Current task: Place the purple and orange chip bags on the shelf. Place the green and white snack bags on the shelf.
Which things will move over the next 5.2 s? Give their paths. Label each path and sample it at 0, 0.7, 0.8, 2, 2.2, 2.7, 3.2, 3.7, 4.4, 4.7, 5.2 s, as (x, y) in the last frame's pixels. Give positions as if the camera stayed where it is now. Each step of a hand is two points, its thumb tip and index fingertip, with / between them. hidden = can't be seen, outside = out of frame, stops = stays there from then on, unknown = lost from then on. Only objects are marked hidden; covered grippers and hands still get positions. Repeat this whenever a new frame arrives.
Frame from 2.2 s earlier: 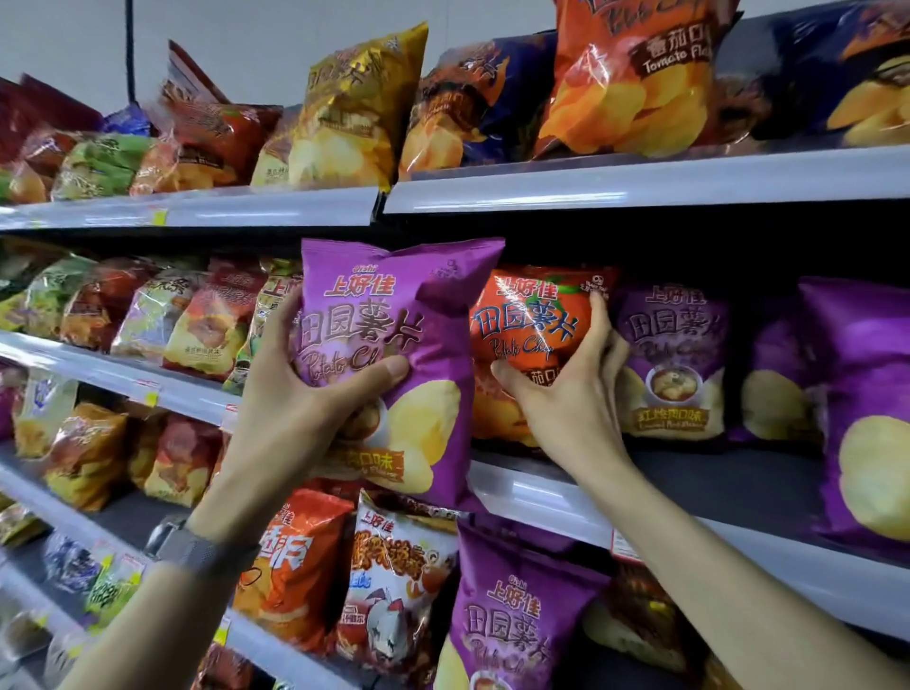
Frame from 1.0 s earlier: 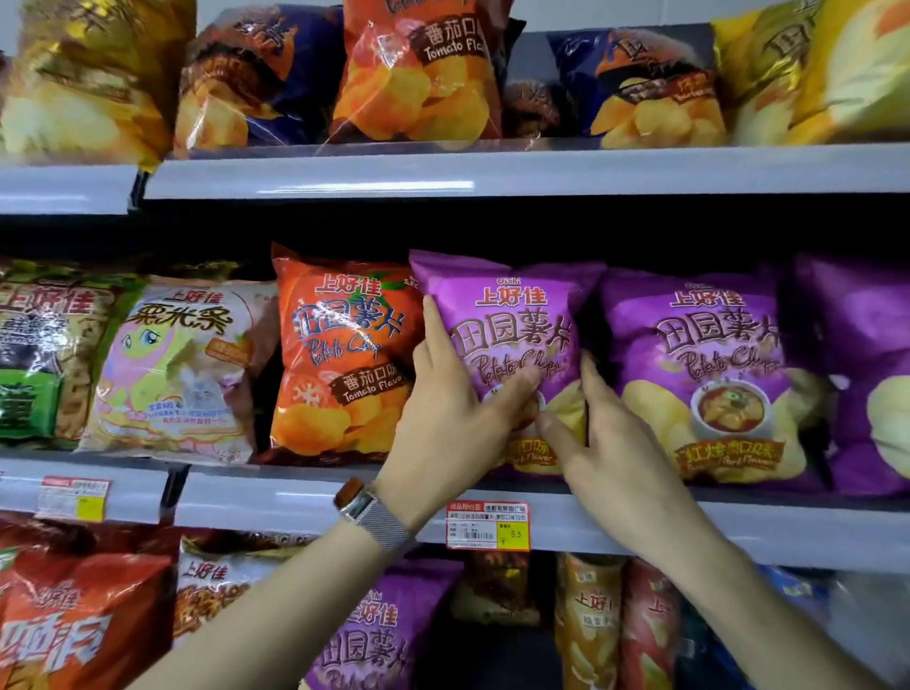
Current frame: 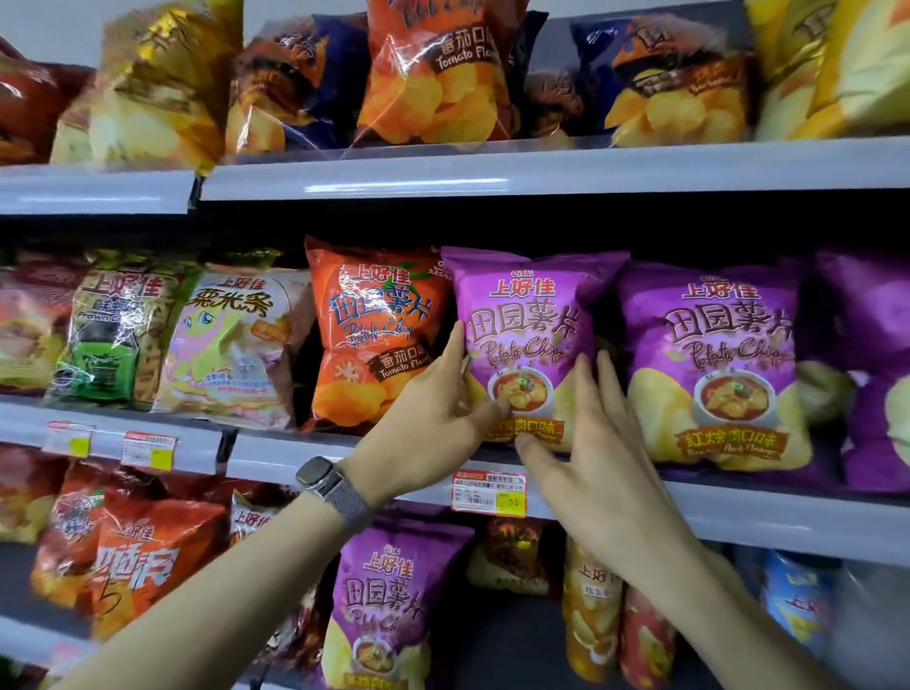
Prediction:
purple potato chip bag: (528, 349) (565, 354) stops
green prawn cracker bag: (117, 330) (117, 330) (117, 330) (108, 307) (72, 308) outside (23, 339) (230, 327) (282, 343) (277, 345) (287, 345)
white pony corn stick bag: (232, 346) (232, 346) (232, 346) (228, 318) (218, 318) (157, 326) (170, 329) (132, 330) stops
left hand: (504, 399)/(491, 319) (210, 402)/(241, 371) (144, 393)/(184, 360) (72, 292)/(75, 277) (41, 295)/(42, 285) outside outside (146, 321)/(153, 281) (191, 340)/(211, 322) (182, 346)/(195, 327) (86, 360)/(139, 339)
right hand: (520, 429)/(588, 338) (256, 412)/(303, 385) (208, 400)/(256, 375) (158, 328)/(281, 287) (148, 331)/(267, 294) (87, 342)/(190, 299) (93, 321)/(167, 301) (157, 340)/(225, 306) (226, 362)/(247, 351) (209, 366)/(268, 319) (83, 367)/(140, 355)

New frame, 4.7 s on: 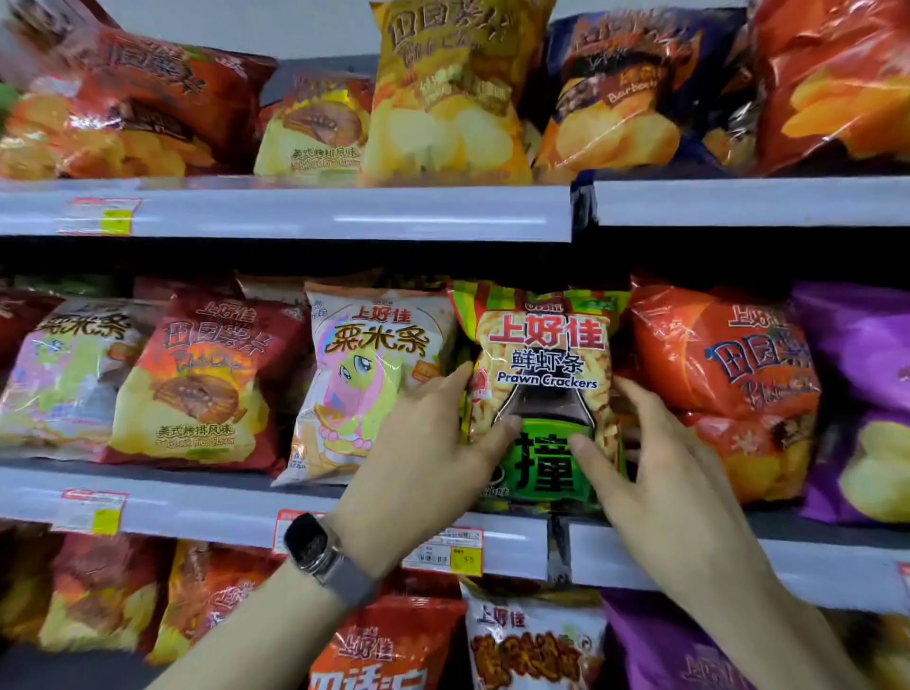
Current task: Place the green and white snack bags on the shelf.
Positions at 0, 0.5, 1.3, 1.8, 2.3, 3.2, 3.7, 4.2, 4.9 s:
white pony corn stick bag: (71, 377) (71, 377) (71, 377) (85, 376) (107, 371) outside outside (180, 349) (241, 376)
red and yellow potato chip bag: (206, 380) (206, 380) (223, 376) (201, 377) (183, 363) (128, 354) (132, 366) (78, 370) (78, 370)
left hand: (521, 410)/(496, 381) (429, 437)/(434, 399) outside (59, 377)/(35, 388) (79, 384)/(75, 361) outside outside (93, 371)/(85, 337) (177, 401)/(174, 362)
right hand: (575, 437)/(612, 371) (470, 452)/(496, 427) (164, 398)/(250, 357) (196, 355)/(219, 343) (135, 375)/(167, 376) (59, 353)/(186, 341) (40, 373)/(151, 360) (126, 379)/(154, 353) (200, 450)/(238, 373)

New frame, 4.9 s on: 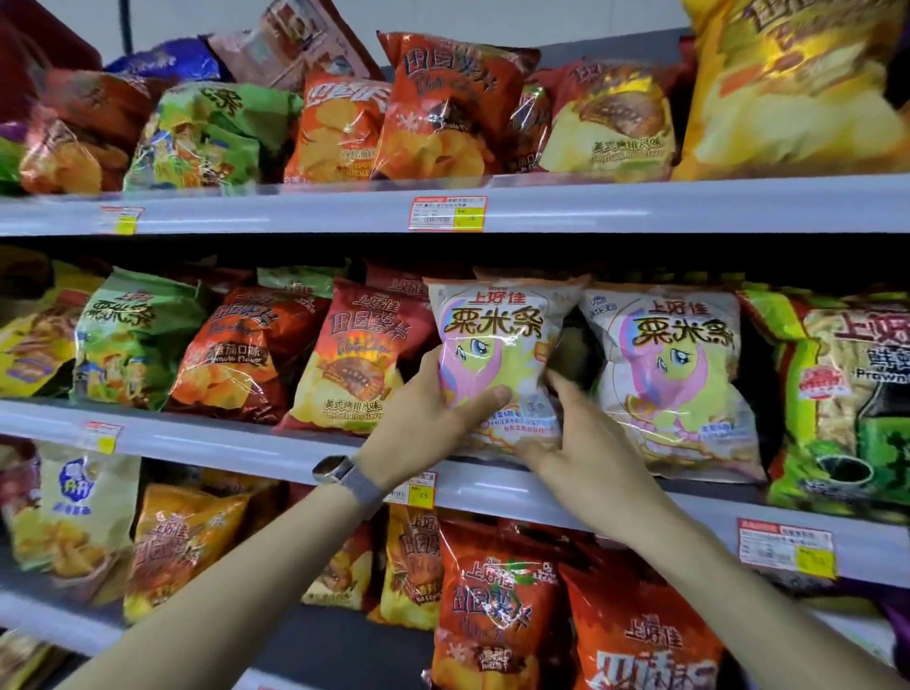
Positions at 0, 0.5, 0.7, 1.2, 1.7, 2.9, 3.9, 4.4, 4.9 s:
light green corn stick bag: (131, 339) (131, 339) (131, 339) (131, 339) (116, 338) (45, 309) outside (35, 321) (176, 325)
red-orange tomato potato chip bag: (242, 351) (242, 351) (242, 351) (242, 351) (230, 347) (220, 323) (142, 331) (134, 338) (134, 338)
left hand: (507, 389)/(468, 352) (459, 411)/(438, 375) (426, 417)/(414, 390) (168, 433)/(195, 405) (78, 359)/(44, 298) (28, 307)/(19, 295) outside (28, 331)/(25, 305) (172, 349)/(173, 306)
right hand: (519, 437)/(536, 364) (515, 447)/(528, 382) (505, 434)/(526, 377) (240, 435)/(288, 437) (171, 369)/(256, 333) (162, 349)/(247, 296) (60, 363)/(154, 314) (34, 368)/(94, 337) (182, 363)/(218, 351)

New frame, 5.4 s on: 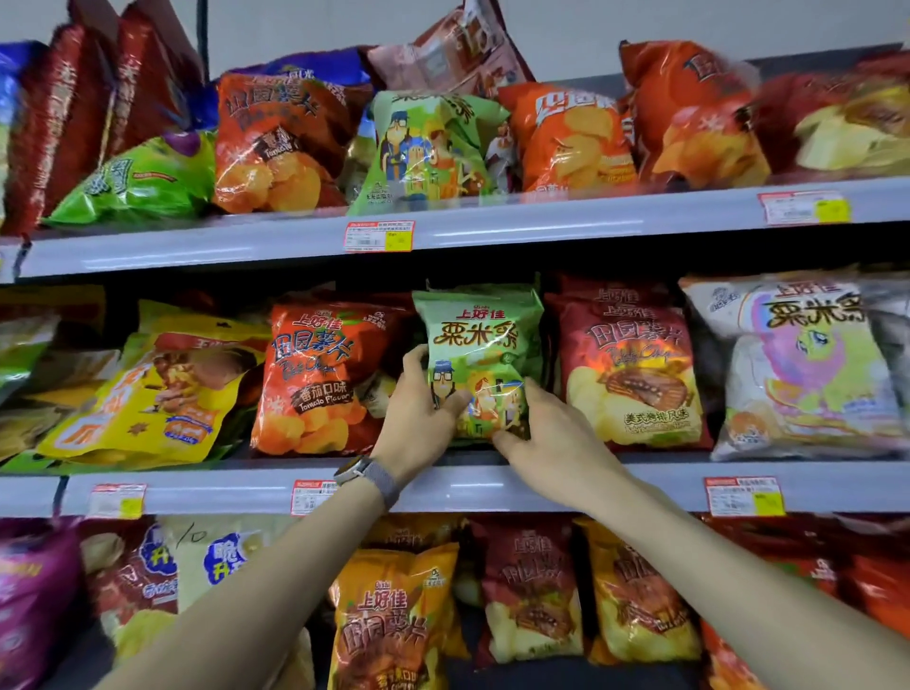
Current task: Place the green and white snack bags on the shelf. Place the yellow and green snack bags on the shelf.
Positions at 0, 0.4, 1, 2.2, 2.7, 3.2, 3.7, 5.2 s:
yellow chicken feet snack bag: (159, 391) (159, 391) (159, 391) (153, 391) (150, 385) (63, 385) (32, 390) outside
green and white chicken feet snack bag: (20, 356) (20, 356) (20, 356) (20, 356) (20, 356) outside outside outside
left hand: (464, 394)/(431, 348) (489, 410)/(444, 366) (364, 531)/(353, 513) (54, 431)/(32, 452) (83, 428)/(76, 439) outside outside outside
right hand: (496, 429)/(526, 379) (519, 431)/(536, 387) (418, 488)/(423, 462) (150, 398)/(210, 366) (141, 396)/(156, 382) (57, 420)/(88, 389) (29, 420)/(58, 389) outside

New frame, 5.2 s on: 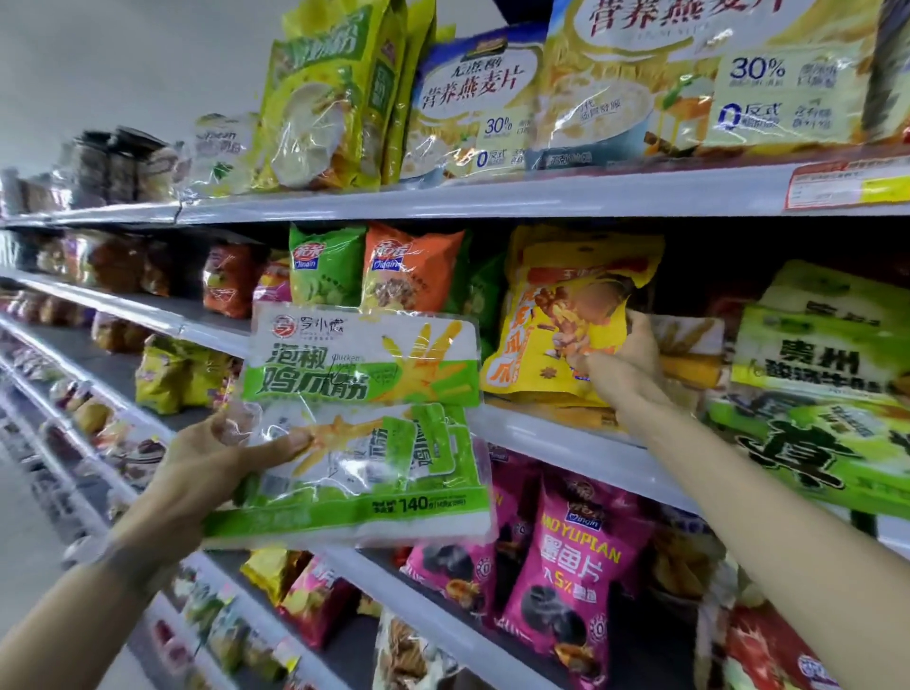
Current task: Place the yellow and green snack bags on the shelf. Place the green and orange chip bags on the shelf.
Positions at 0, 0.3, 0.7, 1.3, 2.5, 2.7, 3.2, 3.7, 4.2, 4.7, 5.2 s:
yellow chicken feet snack bag: (566, 320) (566, 332) (580, 346) hidden (547, 345) stops
green and white chicken feet snack bag: (363, 424) (356, 412) (424, 374) (635, 351) outside outside outside outside outside hidden hidden
green cucumber chip bag: (326, 270) (326, 270) (326, 270) (326, 270) (326, 270) (326, 270) (326, 270) (326, 270) (326, 270) (326, 270) (317, 287)
orange Qinqin chip bag: (408, 273) (408, 273) (408, 273) (408, 273) (408, 273) (408, 273) (408, 273) (408, 273) (408, 273) (408, 273) (390, 294)
left hand: (289, 441)/(258, 429) (310, 431)/(273, 423) (381, 393)/(345, 386) (586, 363)/(544, 369) (820, 468)/(803, 413) (827, 478)/(820, 404) (863, 480)/(830, 419) (823, 551)/(777, 481) (497, 551)/(469, 510) (303, 406)/(301, 382) (337, 319)/(278, 280)
right hand: (572, 351)/(610, 308) (562, 369)/(612, 334) (568, 382)/(600, 327) (720, 420)/(747, 367) outside outside outside (901, 556)/(884, 499) (556, 567)/(555, 525) (380, 402)/(410, 353) (364, 324)/(443, 284)

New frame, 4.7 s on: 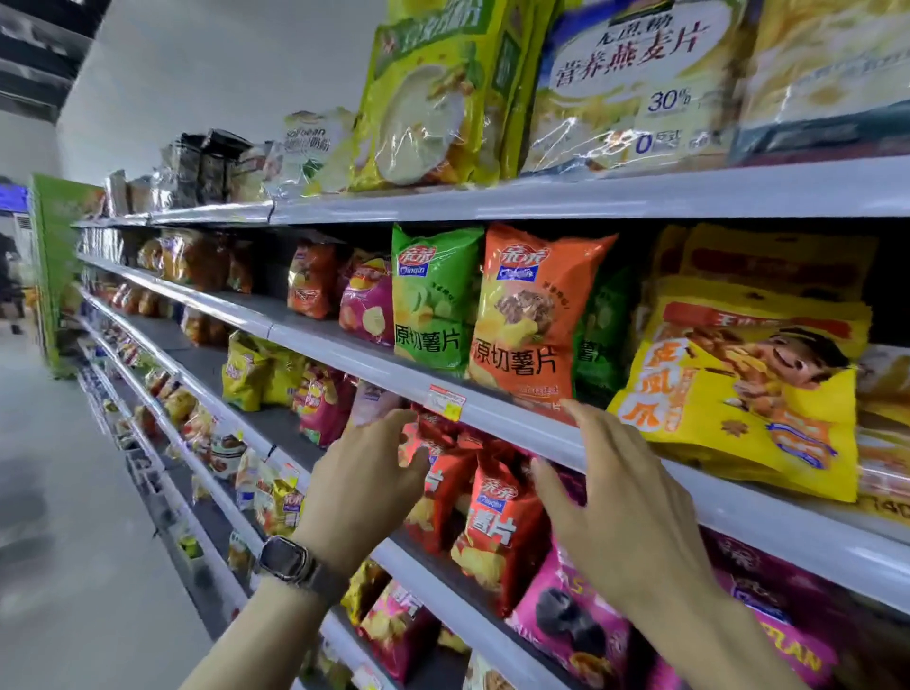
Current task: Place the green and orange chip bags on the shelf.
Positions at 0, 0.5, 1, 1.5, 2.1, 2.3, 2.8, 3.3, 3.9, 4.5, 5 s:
green cucumber chip bag: (434, 299) (429, 296) (438, 297) (384, 286) (337, 291) (337, 294) (378, 304) (470, 305) (505, 310) stops
orange Qinqin chip bag: (533, 319) (534, 314) (538, 315) (480, 301) (448, 305) (443, 303) stops
left hand: (428, 443)/(421, 410) (449, 333)/(383, 286) (449, 313)/(404, 265) (392, 289)/(362, 243) (347, 299)/(319, 255) (347, 305)/(318, 260) (385, 330)/(366, 267) (449, 353)/(437, 270) (464, 365)/(470, 296) (444, 361)/(460, 337) (361, 372)/(368, 359)
right hand: (540, 455)/(568, 389) (493, 345)/(585, 298) (514, 318)/(570, 292) (454, 303)/(503, 284) (426, 309)/(481, 296) (421, 310)/(465, 295) (374, 316)/(394, 307) (487, 302)/(508, 309) (513, 321)/(550, 311) (499, 378)/(535, 371) (383, 375)/(403, 376)

